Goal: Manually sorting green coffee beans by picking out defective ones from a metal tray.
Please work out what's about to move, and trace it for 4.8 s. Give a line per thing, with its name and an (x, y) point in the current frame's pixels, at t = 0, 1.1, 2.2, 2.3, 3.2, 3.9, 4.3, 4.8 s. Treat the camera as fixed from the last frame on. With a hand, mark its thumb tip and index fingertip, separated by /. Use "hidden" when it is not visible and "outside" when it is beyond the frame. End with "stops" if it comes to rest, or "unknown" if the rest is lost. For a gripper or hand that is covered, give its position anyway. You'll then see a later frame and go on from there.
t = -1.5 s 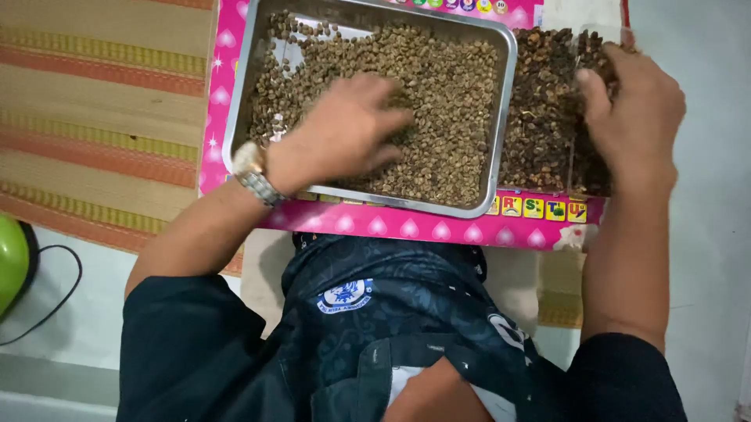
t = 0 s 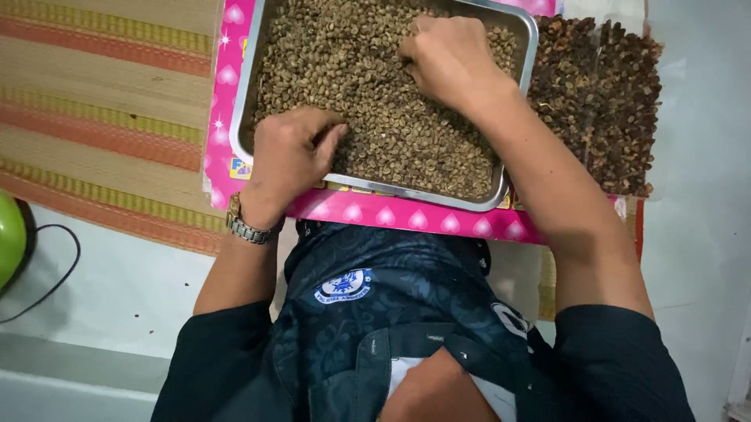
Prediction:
left hand: (337, 131)/(339, 123) (351, 70)/(338, 75) (392, 59)/(391, 58) (360, 61)/(358, 60) (387, 52)/(384, 49) (334, 78)/(335, 69) (359, 51)/(367, 56) (363, 46)/(359, 41)
right hand: (421, 56)/(408, 52) (423, 66)/(416, 52) (496, 38)/(471, 58) (576, 28)/(547, 43) (465, 57)/(455, 40) (458, 67)/(456, 51) stops

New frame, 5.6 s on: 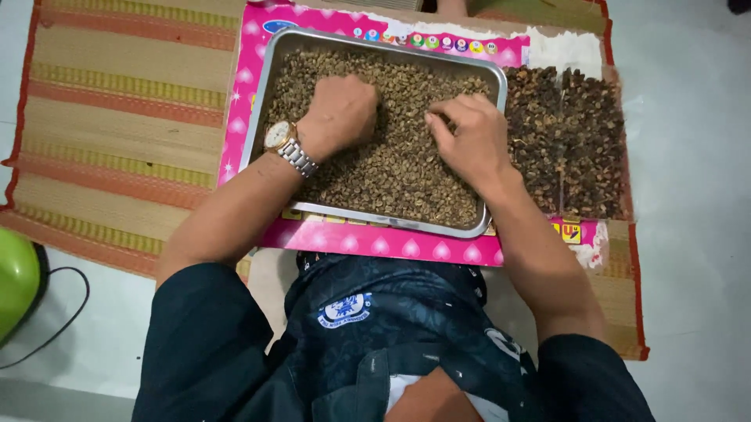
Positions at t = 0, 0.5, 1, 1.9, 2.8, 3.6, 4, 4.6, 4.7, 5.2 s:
small dark coffee bean: hidden hidden hidden hidden hidden hidden hidden hidden (402, 118) (515, 97)
left hand: (365, 110)/(351, 113) (364, 107)/(355, 111) (364, 121)/(358, 122) (413, 198)/(431, 179) (360, 119)/(365, 109) (351, 121)/(354, 112) stops
right hand: (433, 116)/(431, 110) (429, 120)/(431, 115) (430, 121)/(432, 116) (441, 108)/(439, 95) (442, 134)/(438, 126) (461, 111)/(445, 100) (435, 116)/(427, 108) (412, 123)/(405, 116) (413, 121)/(409, 122) (526, 101)/(525, 95)

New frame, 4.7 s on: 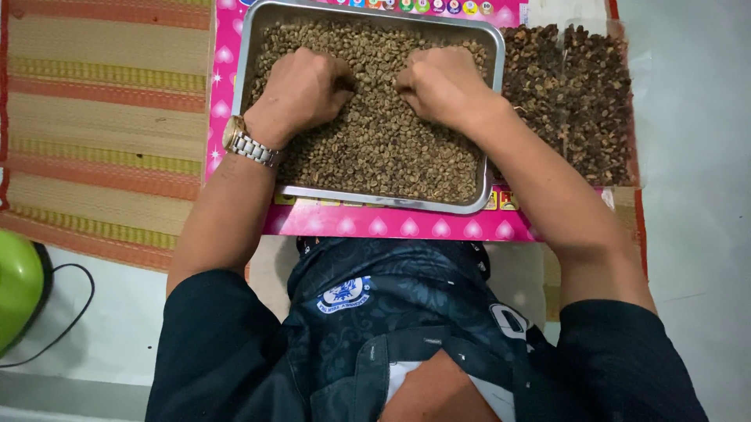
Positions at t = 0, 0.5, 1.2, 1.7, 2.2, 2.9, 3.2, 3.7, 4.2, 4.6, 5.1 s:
small dark coffee bean: (398, 86) (522, 53) hidden hidden hidden hidden hidden hidden hidden hidden hidden
small dark coffee bean: hidden hidden hidden hidden hidden (420, 76) (532, 66) hidden hidden hidden hidden
pale coffee bean fragment: hidden hidden hidden hidden (418, 51) (418, 51) (418, 51) (418, 51) (418, 51) (418, 51) (424, 66)
left hand: (339, 92)/(347, 83) (339, 92)/(347, 83) (333, 87)/(340, 77) (332, 90)/(336, 77) (328, 86)/(335, 77) (326, 88)/(332, 78) (327, 88)/(332, 77) (328, 84)/(332, 76) stops
right hand: (411, 88)/(406, 90) (535, 56)/(533, 50) (435, 49)/(431, 44) (425, 40)/(427, 39) (431, 86)/(432, 84) (439, 71)/(438, 71) (555, 71)/(544, 60) (441, 73)/(432, 68) (425, 82)/(424, 77) (445, 76)/(438, 76) (425, 82)/(424, 93)

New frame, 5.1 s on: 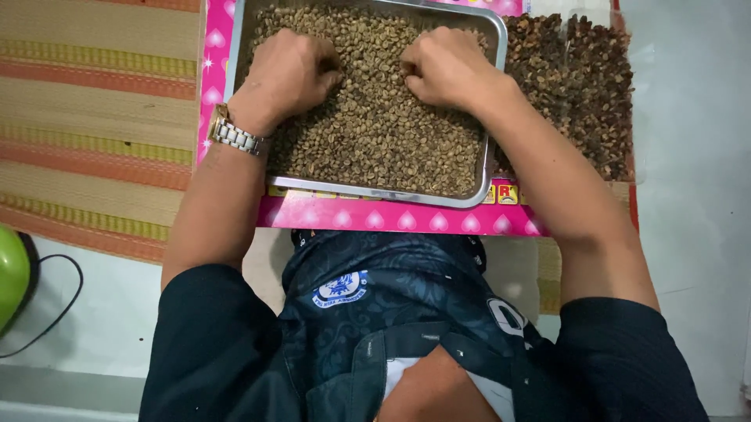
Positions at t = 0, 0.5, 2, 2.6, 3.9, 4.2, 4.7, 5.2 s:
pale coffee bean fragment: (426, 55) (432, 71) (563, 55) hidden hidden hidden hidden hidden
left hand: (324, 68)/(336, 63) (324, 72)/(334, 64) (329, 74)/(335, 62) (325, 71)/(330, 59) (326, 72)/(330, 62) (324, 76)/(329, 62) (325, 72)/(327, 62) (369, 89)/(350, 83)
right hand: (426, 71)/(425, 83) (440, 75)/(440, 74) (574, 57)/(566, 42) (422, 66)/(406, 51) (447, 28)/(429, 31) (483, 5)/(428, 31) (608, 38)/(568, 46) (440, 106)/(433, 75)

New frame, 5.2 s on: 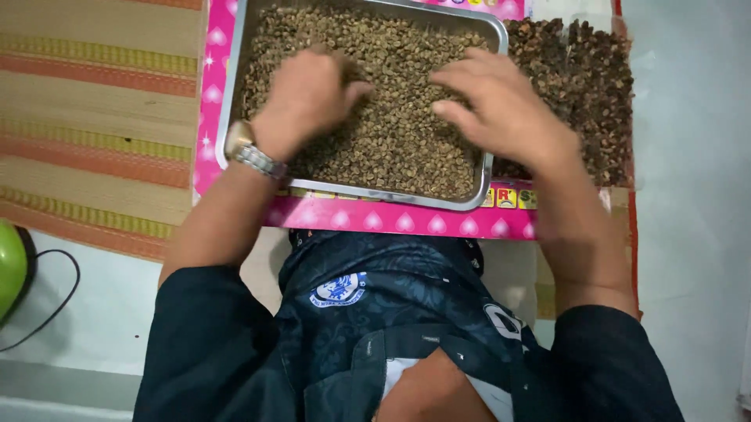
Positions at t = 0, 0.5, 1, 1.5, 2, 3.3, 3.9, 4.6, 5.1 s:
left hand: (370, 89)/(350, 83) (302, 113)/(286, 71) (331, 113)/(348, 88) (299, 47)/(327, 45) (315, 58)/(342, 49) (370, 27)/(366, 33) (382, 51)/(387, 48) (318, 31)/(313, 27) (344, 34)/(355, 26)
right hand: (440, 107)/(433, 75) (400, 95)/(396, 65) (395, 97)/(398, 69) (436, 89)/(431, 82) (435, 71)/(428, 62) (429, 71)/(428, 42) (463, 56)/(454, 54) (508, 65)/(506, 45) (494, 71)/(493, 52)

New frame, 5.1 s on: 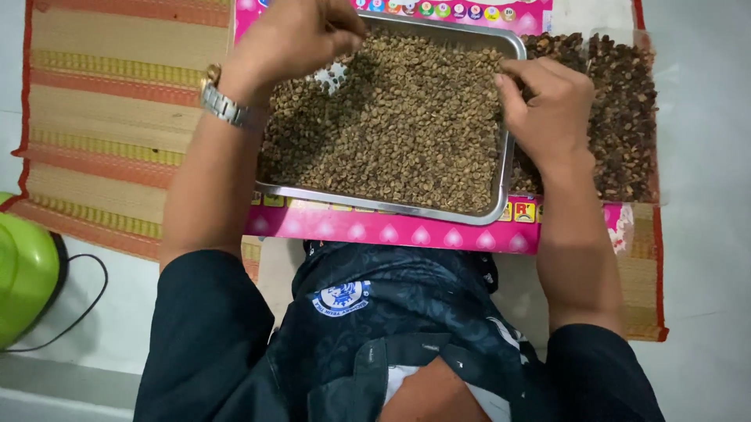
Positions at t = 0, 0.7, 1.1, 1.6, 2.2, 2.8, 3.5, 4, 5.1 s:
left hand: (356, 43)/(367, 36) (300, 55)/(293, 54) (311, 64)/(293, 58) (316, 61)/(310, 59) (490, 64)/(497, 69) (379, 64)/(389, 64) (302, 68)/(308, 63) (302, 62)/(298, 51) (416, 86)/(412, 97)
right hand: (505, 79)/(504, 60) (494, 83)/(494, 68) (494, 85)/(493, 67) (492, 84)/(491, 67) (668, 25)/outside (482, 78)/(477, 64) (421, 94)/(412, 78) (414, 101)/(408, 79) (420, 93)/(416, 79)

